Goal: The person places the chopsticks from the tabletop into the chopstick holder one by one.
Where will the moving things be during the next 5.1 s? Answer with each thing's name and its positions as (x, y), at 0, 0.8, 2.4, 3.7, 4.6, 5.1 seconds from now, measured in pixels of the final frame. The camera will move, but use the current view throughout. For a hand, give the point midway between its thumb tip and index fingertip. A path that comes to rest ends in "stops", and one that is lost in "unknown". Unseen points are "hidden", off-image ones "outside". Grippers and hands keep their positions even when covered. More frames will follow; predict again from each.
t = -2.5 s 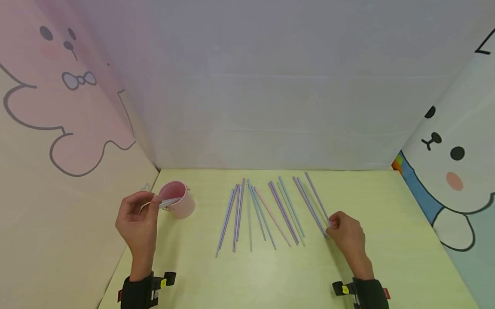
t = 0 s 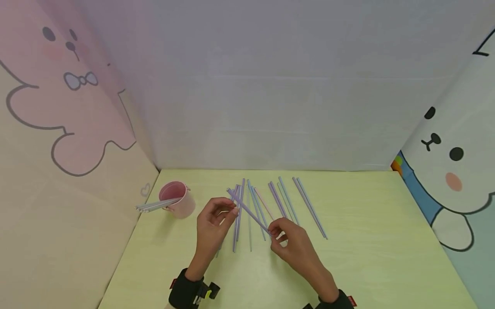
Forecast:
purple chopstick: (250, 212) (242, 217) hidden (160, 203) hidden hidden
light blue chopstick: (312, 208) (312, 208) (312, 208) (316, 206) (316, 200) (308, 197)
right hand: (270, 236) (276, 230) (321, 222) (327, 228) (325, 226) (316, 223)

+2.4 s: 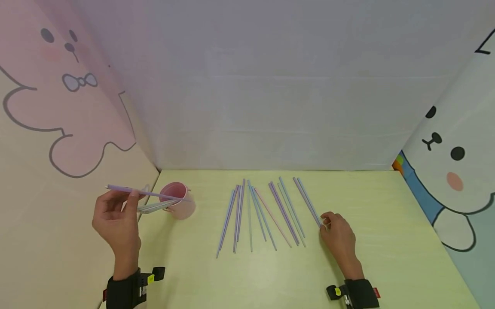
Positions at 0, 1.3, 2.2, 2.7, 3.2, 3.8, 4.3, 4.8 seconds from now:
light blue chopstick: (312, 207) (316, 207) (315, 201) (306, 198) (288, 199) (267, 205) (252, 212) (247, 217)
right hand: (321, 222) (327, 228) (325, 226) (316, 223) (302, 224) (283, 230) (272, 236) (267, 237)

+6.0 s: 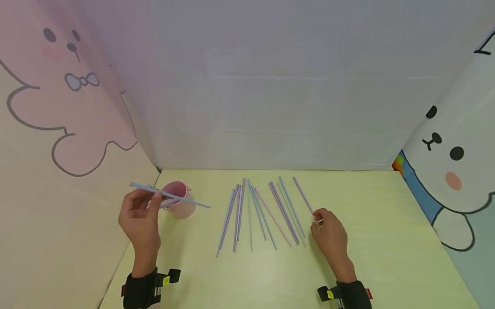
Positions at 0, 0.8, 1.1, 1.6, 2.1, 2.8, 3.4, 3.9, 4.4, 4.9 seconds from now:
light blue chopstick: hidden (144, 196) (146, 197) (160, 202) hidden hidden hidden hidden hidden hidden
purple chopstick: (309, 206) (309, 206) (309, 206) (308, 203) (310, 205) (312, 203) (299, 198) (288, 192) (276, 194) (254, 204)
right hand: (313, 220) (320, 223) (320, 223) (319, 221) (323, 227) (324, 227) (311, 224) (300, 221) (287, 223) (272, 232)

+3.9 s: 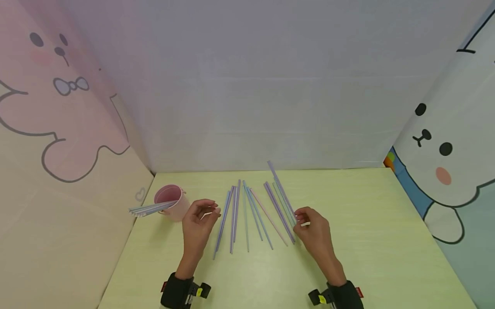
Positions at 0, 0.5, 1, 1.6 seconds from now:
purple chopstick: (282, 192) (269, 195) (249, 205) hidden
left hand: (215, 207) (229, 208) (233, 208) unknown
right hand: (296, 220) (283, 223) (268, 232) unknown

